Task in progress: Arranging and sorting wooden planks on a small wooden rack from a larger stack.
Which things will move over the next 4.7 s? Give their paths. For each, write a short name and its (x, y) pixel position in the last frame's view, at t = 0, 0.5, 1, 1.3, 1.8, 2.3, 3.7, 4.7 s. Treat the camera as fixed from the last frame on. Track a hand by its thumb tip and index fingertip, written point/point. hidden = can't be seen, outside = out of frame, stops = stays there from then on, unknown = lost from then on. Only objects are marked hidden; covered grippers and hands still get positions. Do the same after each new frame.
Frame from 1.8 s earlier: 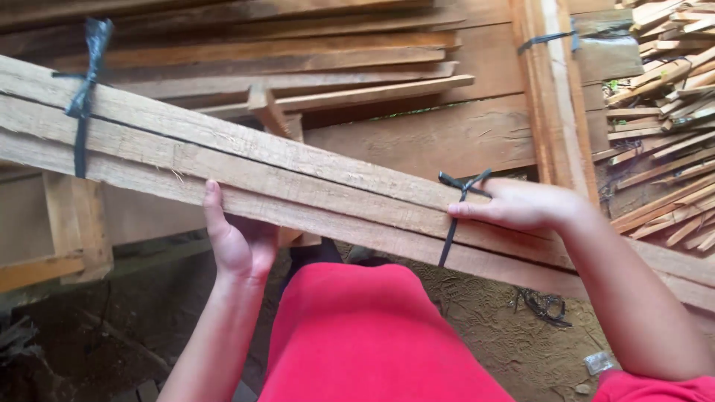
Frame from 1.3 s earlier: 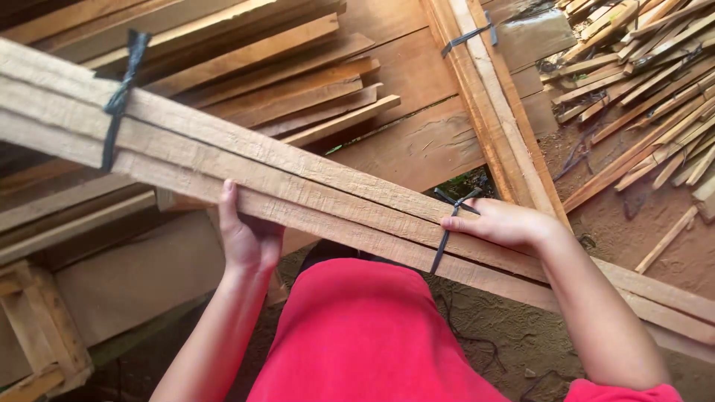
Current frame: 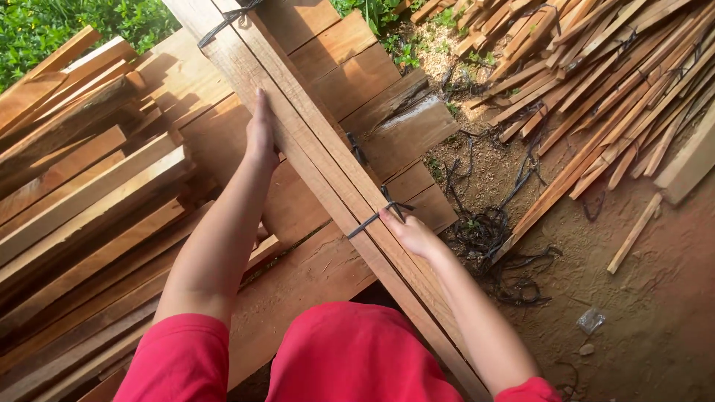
tied bundle of wooden planks: (313, 151) (318, 143) (313, 127) (319, 125) (316, 127) (315, 126) (315, 140) (315, 140)
left hand: (259, 90)/(269, 109) (262, 75)/(269, 102) (276, 87)/(273, 94) (277, 82)/(277, 94) (300, 87)/(288, 105) (285, 83)/(283, 103) (157, 267)/(159, 257) outside
right hand: (377, 213)/(387, 229) (378, 193)/(389, 214) (373, 185)/(393, 169) (354, 220)/(385, 171) (357, 213)/(383, 162) (358, 221)/(383, 167) (291, 279)/(298, 236) outside

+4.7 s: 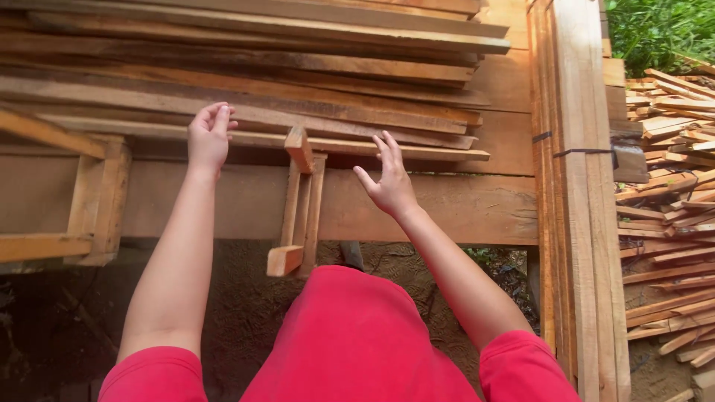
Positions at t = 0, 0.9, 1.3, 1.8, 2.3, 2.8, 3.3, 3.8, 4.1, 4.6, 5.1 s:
thin pale plank with a pointed end: (251, 140) (251, 140) (251, 140) (251, 140) (251, 140) (251, 140) (232, 158) (223, 157) (213, 155) (197, 142) (197, 142)
orange-brown plank with a dark bark edge: (223, 54) (223, 54) (223, 54) (223, 54) (223, 54) (223, 54) (223, 54) (223, 54) (223, 54) (223, 54) (201, 74)
left hand: (224, 109)/(226, 105) (20, 100)/outside outside/(4, 97) outside/(8, 98) outside/(4, 95) (23, 104)/(16, 100) (156, 150)/(155, 139) (149, 145)/(147, 131) (150, 148)/(145, 134) (150, 84)/(140, 60) (159, 81)/(145, 60)
right hand: (357, 169)/(373, 137) (246, 112)/(261, 110) (252, 100)/(258, 130) (252, 103)/(256, 132) (246, 100)/(251, 131) (241, 111)/(253, 129) (234, 152)/(243, 137) (236, 150)/(236, 135) (238, 154)/(238, 136) (231, 91)/(235, 70) (239, 79)/(246, 56)

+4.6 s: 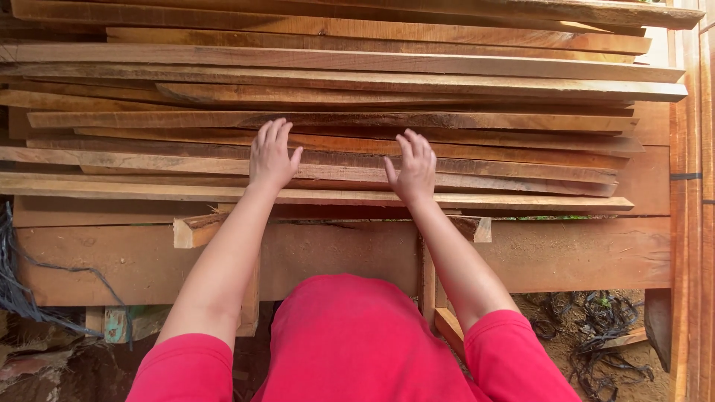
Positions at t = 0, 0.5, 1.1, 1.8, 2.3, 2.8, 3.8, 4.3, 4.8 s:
long orange plank with a dark knot: (335, 28) (335, 28) (335, 28) (335, 28) (335, 28) (335, 28) (344, 41) (358, 88) (337, 238)
long cream plank with a rough edge: (346, 80) (346, 80) (346, 80) (343, 89) (347, 111) (337, 82) stops
left hand: (299, 150)/(289, 125) (300, 143)/(287, 121) (307, 100)/(288, 67) (297, 102)/(284, 69) (296, 120)/(290, 102) (293, 81)/(287, 81) (304, 49)/(276, 28) (293, 97)/(286, 80) (279, 247)/(257, 255)
right hand: (387, 156)/(397, 136) (386, 138)/(401, 116) (392, 96)/(408, 71) (391, 101)/(403, 82) (395, 128)/(402, 108) (395, 86)/(403, 72) (384, 50)/(417, 27) (414, 106)/(423, 81) (385, 247)/(404, 243)

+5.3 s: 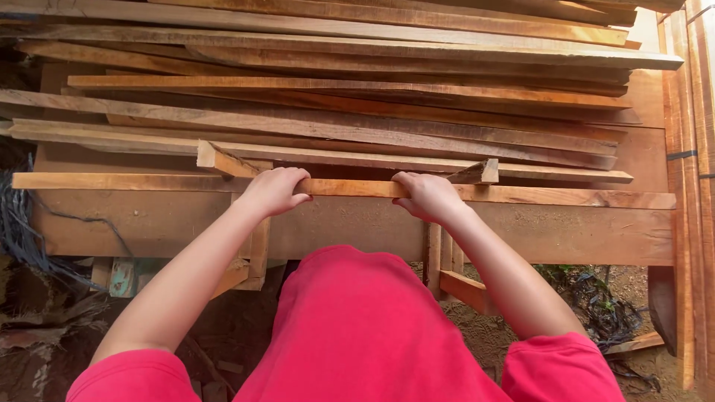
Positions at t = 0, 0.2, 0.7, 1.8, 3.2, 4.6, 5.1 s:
long orange plank with a dark knot: (349, 188) (352, 190) (333, 195) (333, 217) (322, 239) (328, 253) (330, 256)
left hand: (306, 199)/(304, 180) (308, 199)/(309, 182) (316, 203)/(316, 186) (322, 225)/(311, 210) (317, 249)/(307, 233) (310, 263)/(303, 245) (314, 237)/(307, 239)
right hand: (399, 203)/(399, 182) (390, 204)/(393, 187) (393, 206)/(392, 195) (369, 225)/(380, 211) (364, 252)/(376, 235) (365, 263)/(375, 249) (371, 235)/(376, 231)

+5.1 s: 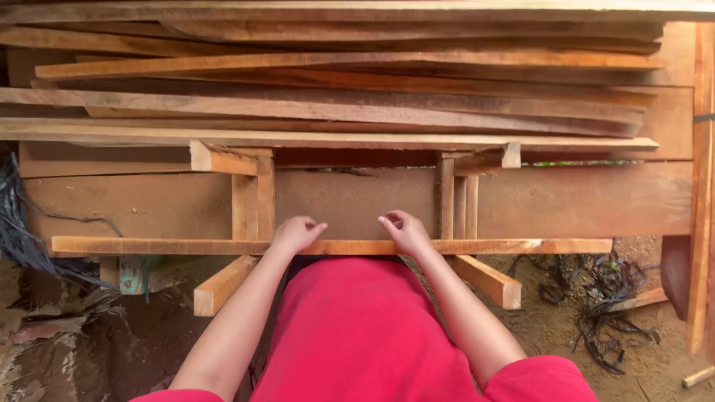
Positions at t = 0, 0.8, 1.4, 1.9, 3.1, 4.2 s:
thin pale plank with a pointed end: (335, 140) (346, 103) (338, 99) (334, 140) stops
left hand: (322, 227)/(316, 228) (282, 94)/(286, 106) (302, 75)/(299, 69) (304, 33)/outside (305, 25)/(292, 11) outside
right hand: (381, 222)/(385, 217) (429, 99)/(430, 112) (420, 95)/(419, 105) (408, 29)/outside (414, 28)/(429, 7) outside

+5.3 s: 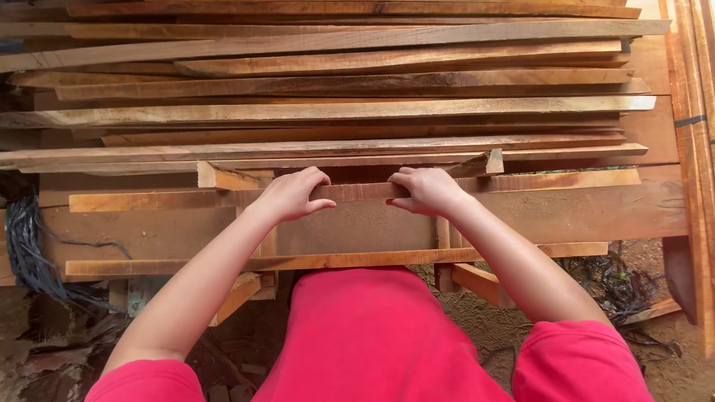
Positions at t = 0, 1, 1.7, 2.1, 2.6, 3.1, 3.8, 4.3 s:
shorter yellow-orange plank: (357, 192) (358, 208) (359, 254) (356, 258) (354, 248) (361, 244) (361, 259) (357, 257)
left hand: (332, 207)/(324, 187) (335, 207)/(324, 203) (327, 251)/(320, 245) (327, 258)/(319, 249) (331, 255)/(324, 243) (335, 246)/(324, 229) (335, 283)/(325, 247) (323, 284)/(326, 269)
right hand: (395, 204)/(395, 184) (372, 206)/(383, 199) (365, 261)/(378, 242) (368, 259)/(379, 247) (377, 254)/(384, 241) (372, 250)/(379, 231) (378, 281)/(378, 244) (371, 258)/(378, 245)

